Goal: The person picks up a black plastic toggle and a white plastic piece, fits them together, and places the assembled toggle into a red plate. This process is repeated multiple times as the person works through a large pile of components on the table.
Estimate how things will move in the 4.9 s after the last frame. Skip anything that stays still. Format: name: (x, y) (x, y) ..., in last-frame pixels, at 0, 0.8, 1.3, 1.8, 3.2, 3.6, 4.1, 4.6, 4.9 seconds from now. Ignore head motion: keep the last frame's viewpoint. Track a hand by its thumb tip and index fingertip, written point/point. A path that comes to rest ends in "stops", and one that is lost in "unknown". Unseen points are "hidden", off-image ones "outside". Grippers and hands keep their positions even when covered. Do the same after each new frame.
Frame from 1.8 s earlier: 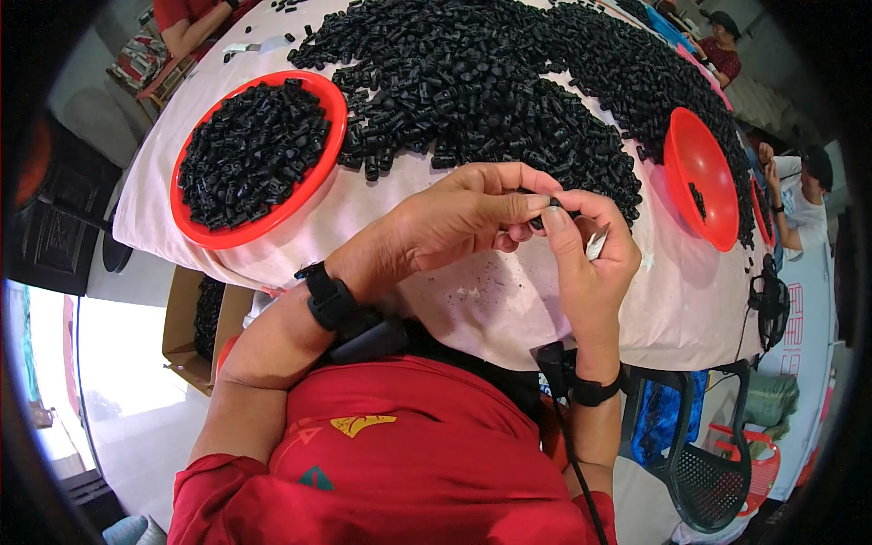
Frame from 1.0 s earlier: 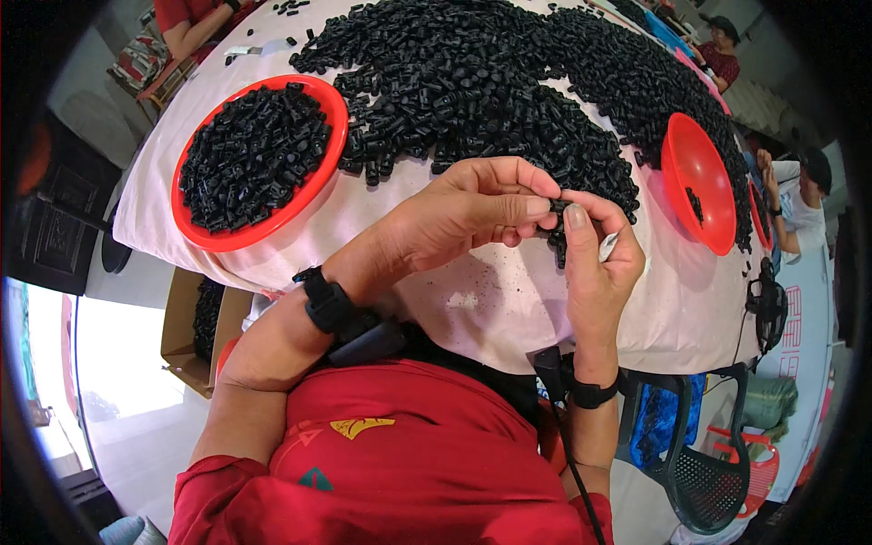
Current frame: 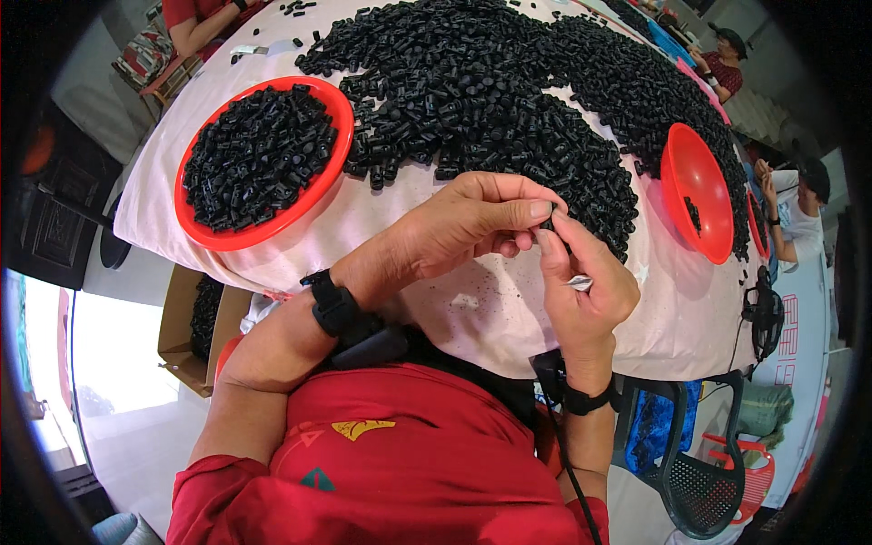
small blade with white handle: (580, 283) (574, 245) (571, 247) (574, 246) (563, 251) (568, 247) (562, 249) (597, 257) (592, 257)
black plastic toggle: (549, 215) (550, 226) (550, 227) (551, 229) (548, 227) (548, 229) (545, 223) (541, 233) (538, 232)
right hand: (544, 233)/(561, 212) (523, 244)/(556, 242) (522, 241)/(557, 249) (521, 243)/(558, 253) (517, 240)/(552, 253) (517, 244)/(555, 255) (515, 241)/(546, 248) (548, 228)/(555, 219) (560, 222)/(550, 212)

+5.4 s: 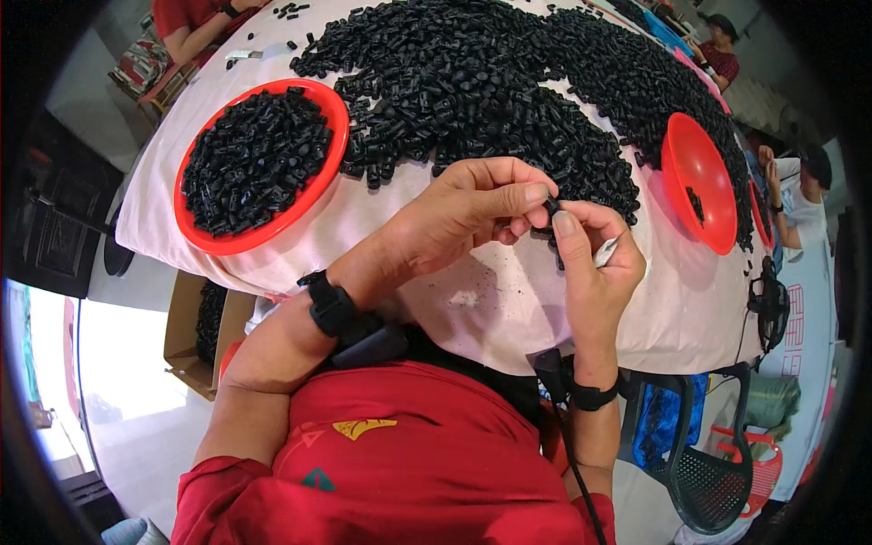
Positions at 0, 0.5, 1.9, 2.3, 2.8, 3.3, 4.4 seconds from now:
small blade with white handle: (605, 252) (599, 262) (580, 251) (572, 240) stops
black plastic toggle: (552, 206) (549, 205) (546, 210) (549, 221) stops
left hand: (535, 191)/(552, 190) (538, 197)/(555, 192) (541, 201)/(559, 201) (548, 212)/(565, 215) (548, 214)/(562, 219) stops
right hand: (560, 219)/(564, 208) (549, 225)/(564, 210) (525, 236)/(552, 231) (520, 238)/(553, 238) (518, 239)/(561, 248) stops

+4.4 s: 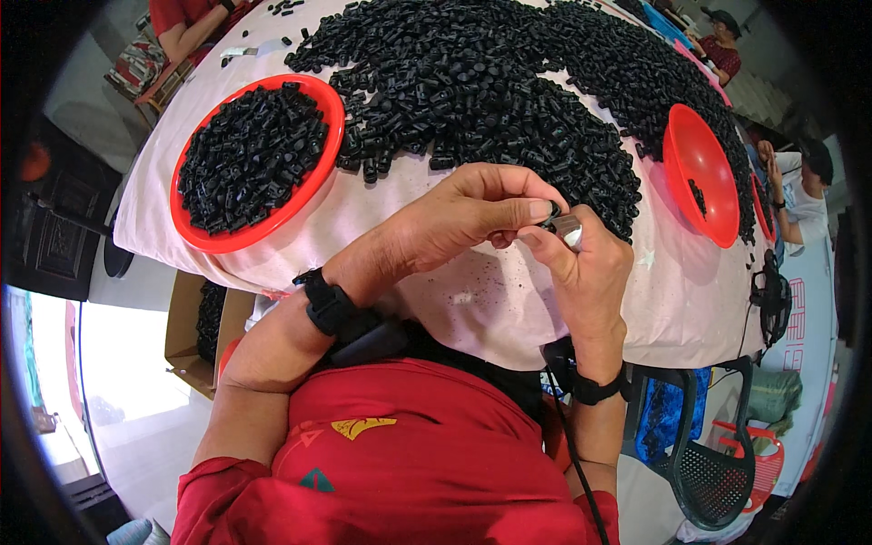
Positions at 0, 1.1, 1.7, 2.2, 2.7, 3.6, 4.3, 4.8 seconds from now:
small blade with white handle: (571, 233) (561, 236) (602, 241) (600, 244) (605, 240) (590, 251) (586, 246) (581, 243)
black plastic toggle: (550, 215) (545, 209) (541, 225) (541, 223) (551, 214) (544, 217) (528, 218) hidden
left hand: (544, 208)/(558, 212) (540, 201)/(554, 201) (547, 202)/(562, 196) (545, 202)/(561, 195) (550, 194)/(559, 193) (532, 216)/(542, 203) (519, 214)/(527, 198) (275, 120)/(276, 108)
right hand: (518, 231)/(562, 243) (512, 231)/(551, 235) (559, 208)/(555, 202) (556, 212)/(551, 207) (565, 212)/(558, 199) (542, 226)/(548, 210) (549, 213)/(544, 202) (542, 214)/(536, 210)

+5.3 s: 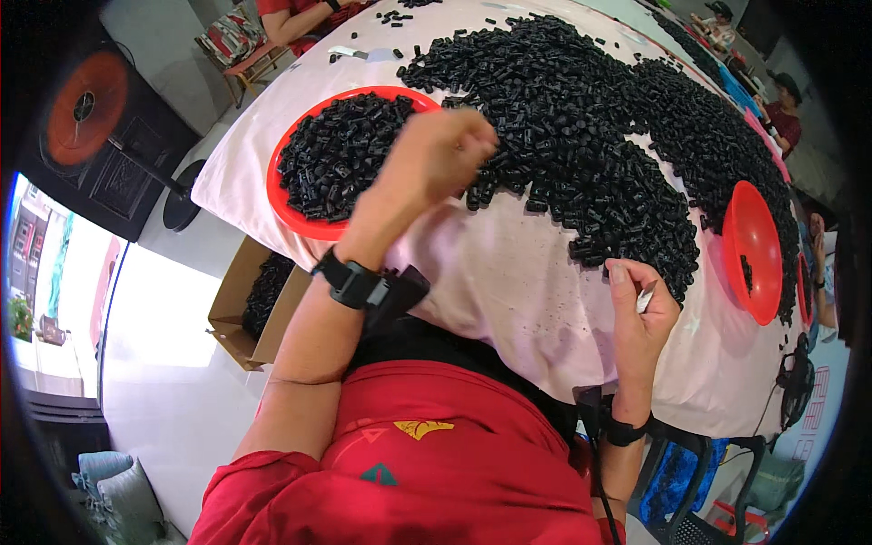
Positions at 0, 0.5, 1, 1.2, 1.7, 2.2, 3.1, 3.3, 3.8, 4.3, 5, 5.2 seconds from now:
small blade with white handle: (644, 298) (636, 295) (632, 294) (635, 297) (640, 308) (655, 293) (655, 297) (655, 298) (630, 291) stops
black plastic toggle: hidden hidden (596, 257) (603, 263) (609, 264) (615, 265) (608, 274) stops
left hand: (479, 147)/(481, 138) (541, 211)/(544, 191) (595, 247)/(605, 249) (600, 254)/(609, 256) (606, 248)/(608, 255) (612, 249)/(616, 256) (605, 261)/(614, 264) (603, 262)/(615, 268) (602, 260)/(614, 264) (602, 260)/(616, 264) (605, 266)/(619, 267) (604, 266)/(619, 268)
right hand: (617, 268)/(613, 263) (608, 269)/(605, 264) (596, 274)/(603, 266) (594, 280)/(605, 272) (599, 281)/(611, 273) (632, 269)/(617, 275) (628, 267)/(621, 264) (626, 267)/(624, 261) (588, 283)/(611, 280) (584, 285)/(612, 286) (583, 287)/(616, 292) (584, 286)/(616, 296)

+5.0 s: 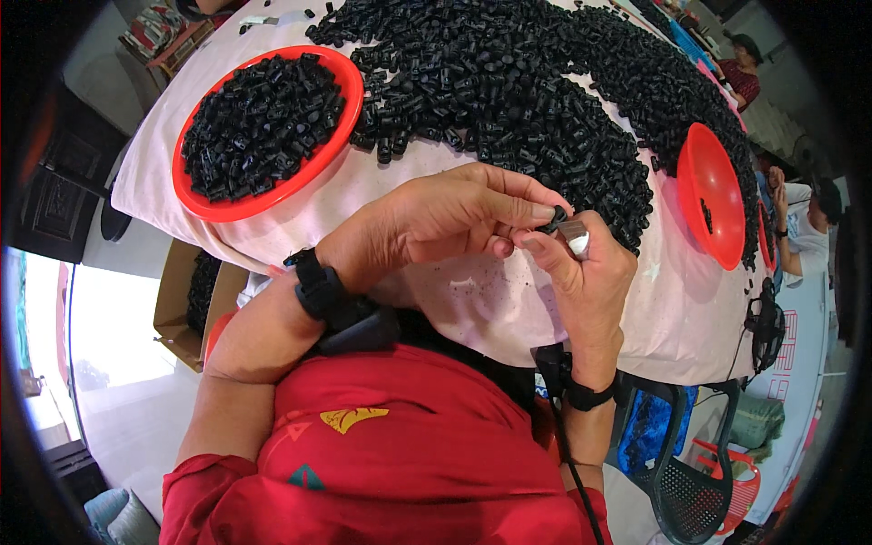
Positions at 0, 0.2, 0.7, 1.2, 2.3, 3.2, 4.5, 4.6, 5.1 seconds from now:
small blade with white handle: (575, 238) (577, 238) (572, 238) (570, 238) (570, 239) (603, 251) (579, 237) stops
black plastic toggle: (553, 221) (552, 221) (553, 220) (552, 220) (550, 221) (561, 204) (554, 217) stops
left hand: (547, 213)/(565, 213) (546, 213)/(565, 214) (543, 213)/(560, 216) (543, 215)/(560, 217) (542, 213)/(558, 215) (549, 189)/(563, 194) (547, 214)/(562, 222) stops
right hand: (522, 238)/(563, 242) (523, 236)/(564, 245) (522, 236)/(561, 249) (521, 236)/(560, 248) (520, 237)/(553, 246) (560, 219)/(571, 207) (526, 237)/(564, 236) stops

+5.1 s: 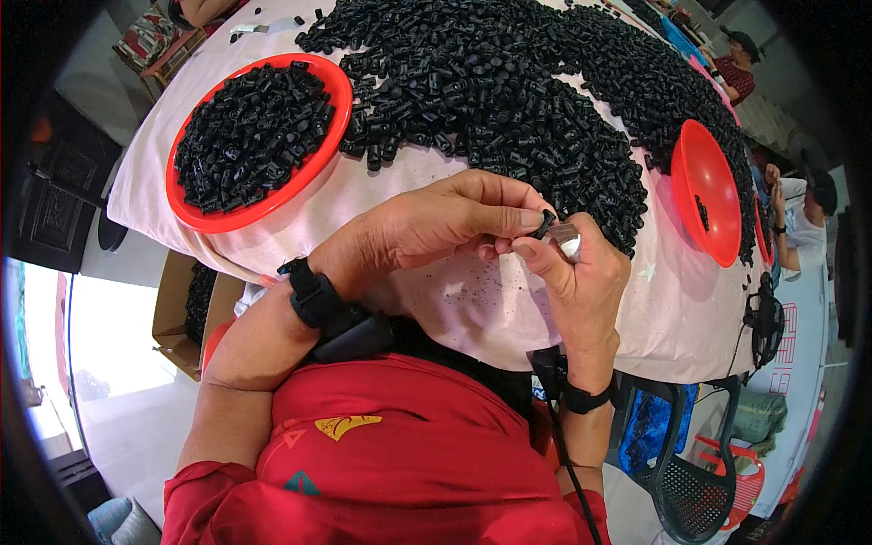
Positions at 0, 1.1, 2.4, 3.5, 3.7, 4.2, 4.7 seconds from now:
small blade with white handle: (567, 241) (563, 244) (587, 262) (580, 248) (571, 240) stops
left hand: (537, 221)/(551, 227) (538, 226)/(550, 231) (533, 215)/(545, 231) (541, 200)/(558, 211) (546, 205)/(564, 213) (545, 212)/(567, 214) (542, 211)/(563, 211)
right hand: (512, 244)/(554, 243) (511, 248)/(547, 249) (541, 238)/(547, 212) (529, 234)/(556, 234) (522, 233)/(555, 233) stops

